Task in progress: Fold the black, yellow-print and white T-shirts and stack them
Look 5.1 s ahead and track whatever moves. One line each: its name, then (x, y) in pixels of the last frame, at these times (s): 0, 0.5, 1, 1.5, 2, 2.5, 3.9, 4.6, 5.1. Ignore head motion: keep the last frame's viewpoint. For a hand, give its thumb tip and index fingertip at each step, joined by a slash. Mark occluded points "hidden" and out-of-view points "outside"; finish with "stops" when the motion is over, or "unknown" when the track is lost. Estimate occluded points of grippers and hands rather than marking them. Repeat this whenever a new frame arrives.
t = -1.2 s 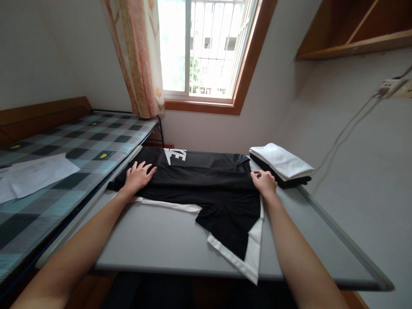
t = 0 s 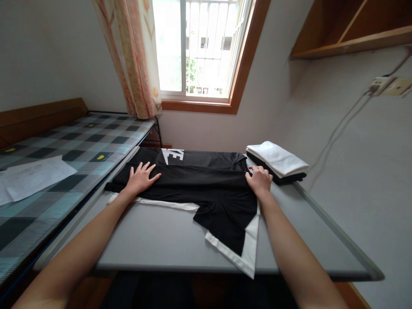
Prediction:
black T-shirt with white Nike logo: (188, 171) (187, 172) (188, 171) (188, 171) (187, 172) (188, 178) (189, 185) (188, 192) (188, 192)
plain black T-shirt: (221, 215) (221, 215) (221, 215) (221, 215) (221, 215) (222, 227) (209, 228) (205, 238) (202, 240)
white T-shirt: (183, 206) (183, 206) (183, 206) (183, 206) (183, 206) (181, 218) (175, 238) (170, 257) (170, 258)
left hand: (160, 174)/(156, 165) (167, 179)/(167, 169) (168, 180)/(167, 170) (172, 186)/(172, 185) (174, 189)/(179, 176) unknown
right hand: (247, 172)/(248, 168) (213, 180)/(215, 171) (229, 174)/(234, 168) (221, 176)/(221, 170) (218, 181)/(219, 172) (220, 188)/(220, 178) (219, 169)/(220, 162) (221, 178)/(222, 169) (230, 158)/(229, 159)

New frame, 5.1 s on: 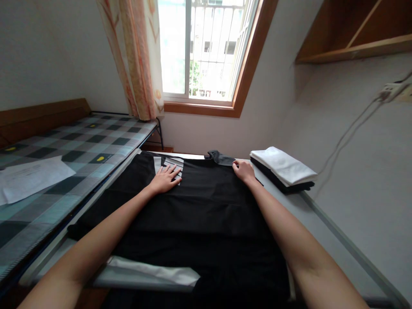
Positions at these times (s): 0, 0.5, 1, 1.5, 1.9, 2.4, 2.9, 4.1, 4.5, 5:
right hand: (234, 164)/(232, 164) (227, 157)/(227, 157) (229, 155)/(229, 157) (232, 157)/(231, 160) (238, 170)/(241, 180) (245, 172)/(246, 165) (243, 176)/(239, 173) (254, 172)/(248, 171) (251, 177)/(246, 173) (224, 186)/(234, 188)

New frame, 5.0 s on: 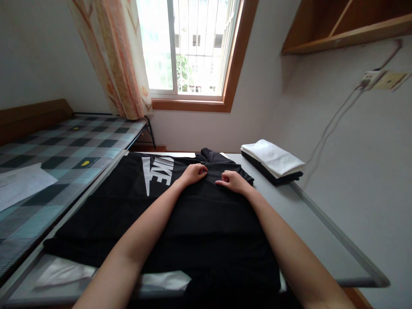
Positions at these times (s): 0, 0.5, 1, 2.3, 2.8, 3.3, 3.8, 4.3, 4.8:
left hand: (206, 173)/(208, 172) (203, 181)/(206, 178) (205, 179)/(204, 178) (201, 167)/(203, 164) (204, 180)/(205, 176) (202, 177)/(203, 175) (205, 176)/(208, 175) (209, 178)/(213, 179) (198, 175)/(207, 175)
right hand: (215, 182)/(226, 184) (217, 191)/(227, 188) (216, 187)/(224, 190) (217, 176)/(216, 167) (211, 187)/(212, 182) (214, 183)/(214, 182) (217, 180)/(215, 179) (215, 181)/(214, 181) (222, 185)/(217, 181)

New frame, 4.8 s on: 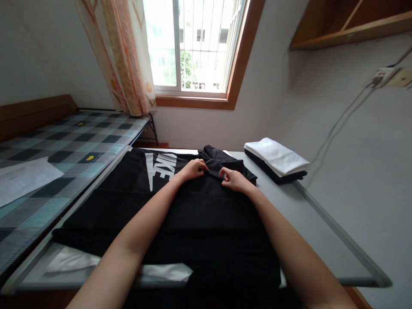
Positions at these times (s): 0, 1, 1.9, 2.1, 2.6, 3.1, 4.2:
left hand: (201, 172)/(210, 172) (199, 168)/(205, 169) (205, 172)/(207, 168) (205, 172)/(212, 162) (206, 173)/(212, 163) (210, 172)/(210, 163) unknown
right hand: (224, 183)/(220, 179) (235, 183)/(229, 181) (220, 173)/(218, 167) (217, 175)/(216, 164) (217, 176)/(222, 165) (214, 176)/(217, 177) (219, 174)/(222, 164)

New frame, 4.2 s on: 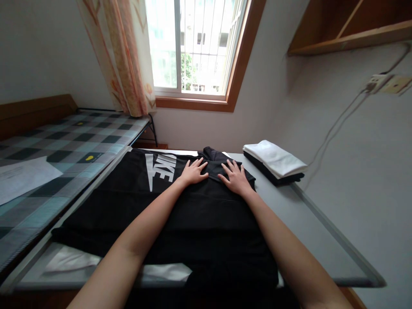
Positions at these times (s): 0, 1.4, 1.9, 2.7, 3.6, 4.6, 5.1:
right hand: (218, 175)/(221, 165) (213, 181)/(214, 170) unknown

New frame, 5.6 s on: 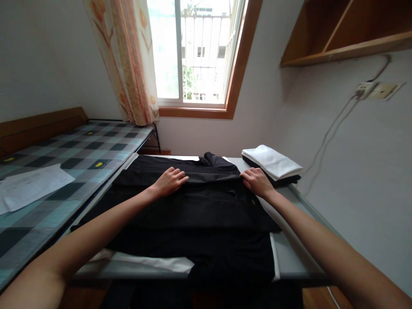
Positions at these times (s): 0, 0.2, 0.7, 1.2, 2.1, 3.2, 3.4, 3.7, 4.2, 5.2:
left hand: (180, 183)/(188, 178) (195, 181)/(200, 179) (188, 185)/(188, 185) (132, 186)/(137, 184) (108, 190)/(114, 190) (196, 197)/(202, 196) (199, 199)/(199, 198) (198, 202)/(197, 201) (159, 198)/(165, 197) unknown
right hand: (244, 179)/(240, 178) (243, 179)/(240, 178) (245, 182)/(242, 181) (227, 184)/(223, 177) (215, 187)/(210, 186) (249, 188)/(246, 187) (252, 192)/(248, 192) (254, 195)/(248, 196) (253, 201)/(248, 201) (242, 188)/(243, 186)

